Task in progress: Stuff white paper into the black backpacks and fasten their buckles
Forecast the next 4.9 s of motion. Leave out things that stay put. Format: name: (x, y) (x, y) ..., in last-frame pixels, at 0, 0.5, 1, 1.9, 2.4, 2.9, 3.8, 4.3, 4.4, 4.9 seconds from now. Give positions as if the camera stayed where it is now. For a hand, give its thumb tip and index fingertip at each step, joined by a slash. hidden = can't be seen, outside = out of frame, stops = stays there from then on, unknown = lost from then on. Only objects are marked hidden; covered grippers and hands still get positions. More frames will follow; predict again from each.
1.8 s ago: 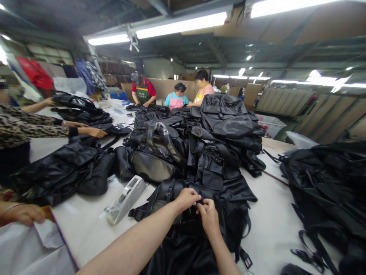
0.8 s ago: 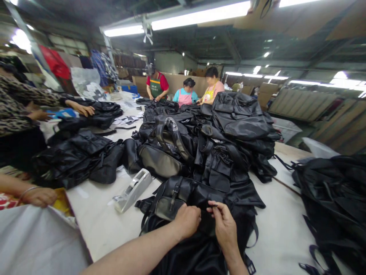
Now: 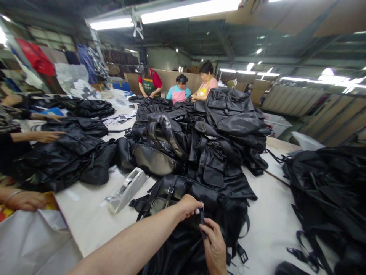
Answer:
black leather backpack with buckles: (186, 223) (186, 223) (186, 222) (186, 221) (186, 221) (186, 221) (186, 221) (187, 220) (187, 220) (186, 215)
left hand: (204, 206)/(200, 210) (203, 205)/(200, 208) (202, 204)/(201, 206) (200, 207)/(200, 210) (196, 210)/(198, 215) (195, 210)/(196, 214) (195, 211)/(194, 216) (187, 199)/(190, 203) (181, 197)/(184, 196) (169, 195)/(173, 182)
right hand: (208, 235)/(200, 228) (206, 229)/(199, 224) (206, 224)/(200, 219) (207, 204)/(205, 212) (202, 205)/(201, 213) (202, 208)/(201, 213) (199, 204)/(201, 202) (210, 198)/(210, 198) (211, 198)/(213, 196) (213, 191)/(215, 186)

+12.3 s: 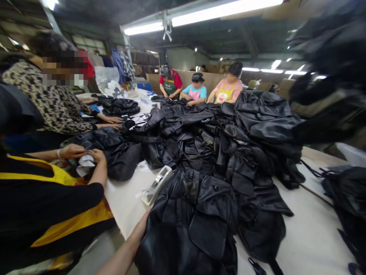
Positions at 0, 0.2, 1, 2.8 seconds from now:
black leather backpack with buckles: hidden (190, 227) (213, 232) (216, 230)

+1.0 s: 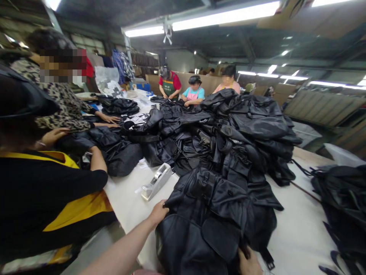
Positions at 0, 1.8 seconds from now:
left hand: (167, 209)/(171, 200) (174, 242)/(181, 233)
right hand: (240, 247)/(242, 246) (229, 229)/(226, 223)

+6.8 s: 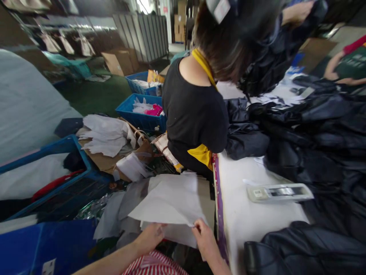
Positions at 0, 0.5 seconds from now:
white stuffing paper sheet: (169, 202) outside
left hand: (163, 235)/(167, 231) outside
right hand: (196, 228)/(194, 231) outside

